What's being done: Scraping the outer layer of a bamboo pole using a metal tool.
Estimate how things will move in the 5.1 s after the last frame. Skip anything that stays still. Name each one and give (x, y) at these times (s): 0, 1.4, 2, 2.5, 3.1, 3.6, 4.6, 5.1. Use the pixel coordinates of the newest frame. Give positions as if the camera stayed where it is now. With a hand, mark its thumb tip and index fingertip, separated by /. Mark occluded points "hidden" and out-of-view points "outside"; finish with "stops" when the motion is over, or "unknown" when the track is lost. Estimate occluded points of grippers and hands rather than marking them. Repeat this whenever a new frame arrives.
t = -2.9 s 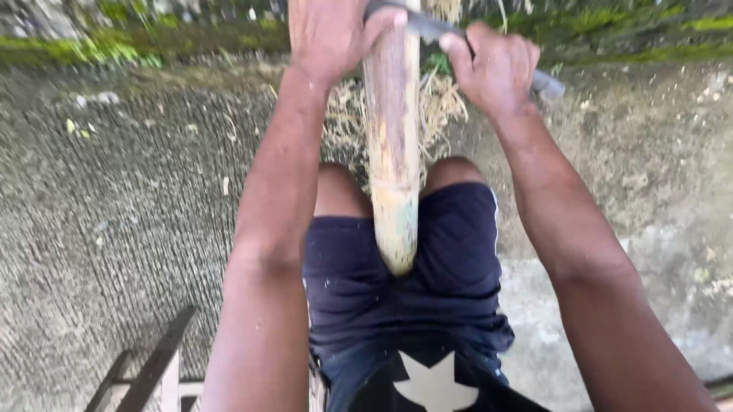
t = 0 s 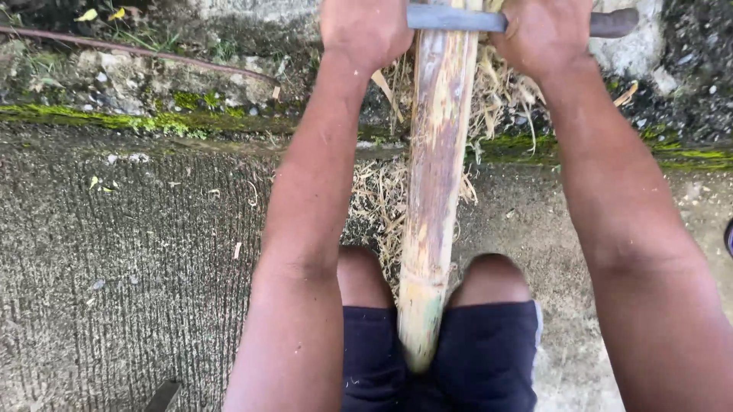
long metal scraping blade: (481, 21) outside (505, 113) (518, 17) (502, 25) (478, 130) outside outside
left hand: (397, 17)/(390, 14) outside (413, 85)/(403, 96) (416, 13)/(408, 12) (404, 5)/outside (395, 115)/(389, 117) unknown
right hand: (494, 28)/(507, 20) outside (542, 86)/(547, 115) (549, 22)/(559, 47) (522, 29)/(543, 43) (505, 119)/(513, 135) outside unknown

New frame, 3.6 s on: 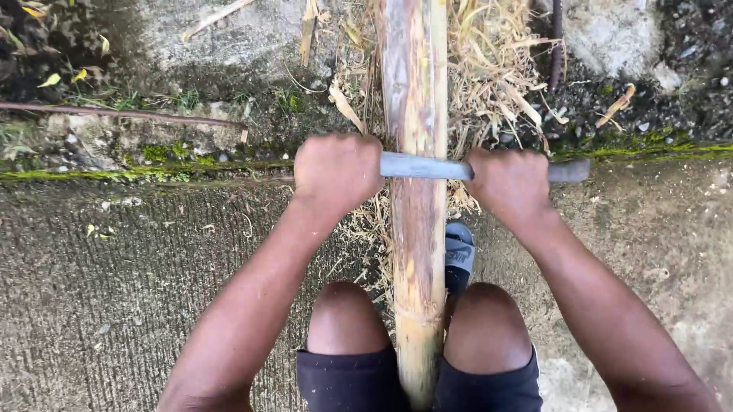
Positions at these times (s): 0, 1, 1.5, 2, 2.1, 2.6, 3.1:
long metal scraping blade: (449, 169) (450, 35) (436, 37) (422, 39) (429, 123) (440, 176) (444, 220)
right hand: (476, 154)/(486, 170) (477, 33)/(486, 29) unknown

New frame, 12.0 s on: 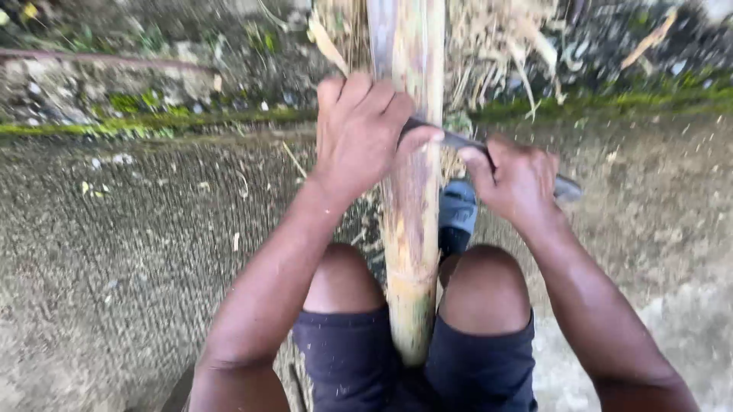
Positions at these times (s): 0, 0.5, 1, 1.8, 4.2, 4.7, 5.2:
long metal scraping blade: (456, 141) (443, 135) (431, 24) (432, 73) (443, 88) (434, 134) (431, 70)
left hand: (431, 134)/(402, 111) (425, 129)/(385, 116) (403, 20)/outside (406, 71)/(368, 51) (428, 86)/(400, 72) (420, 132)/(391, 95) (407, 62)/(378, 49)
right hand: (463, 141)/(492, 153) (451, 141)/(482, 160) (437, 37)/(472, 58) (440, 82)/(476, 95) (454, 98)/(472, 119) (440, 141)/(463, 153) (438, 90)/(462, 109)

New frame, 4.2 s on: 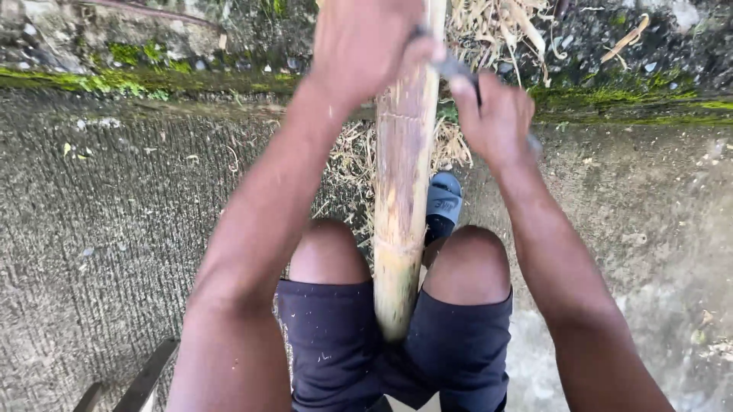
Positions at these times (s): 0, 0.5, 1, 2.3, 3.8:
long metal scraping blade: (451, 66) (441, 108) (442, 51) (461, 115) (478, 126)
left hand: (440, 56)/(414, 47) (430, 99)/(406, 64) (421, 37)/(395, 26) (384, 115)/(372, 118) (398, 122)/(388, 105)
right hand: (461, 79)/(475, 102) (445, 119)/(465, 134) (446, 72)/(466, 94) (482, 103)/(491, 111) (487, 153)/(512, 128)

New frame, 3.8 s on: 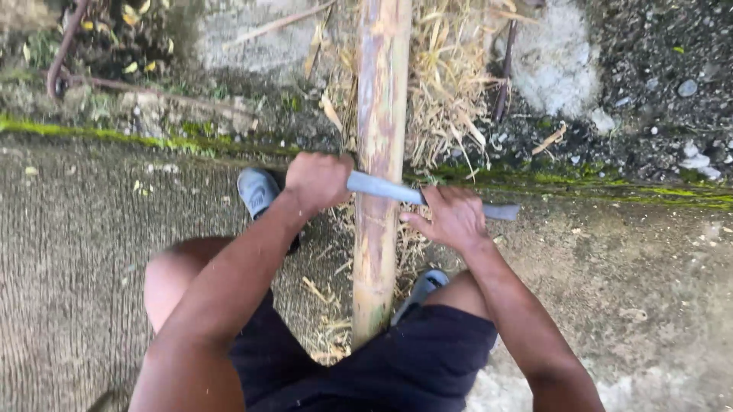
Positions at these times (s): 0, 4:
long metal scraping blade: (403, 195) outside
left hand: (343, 186)/(338, 173) outside
right hand: (402, 215)/(429, 199) outside

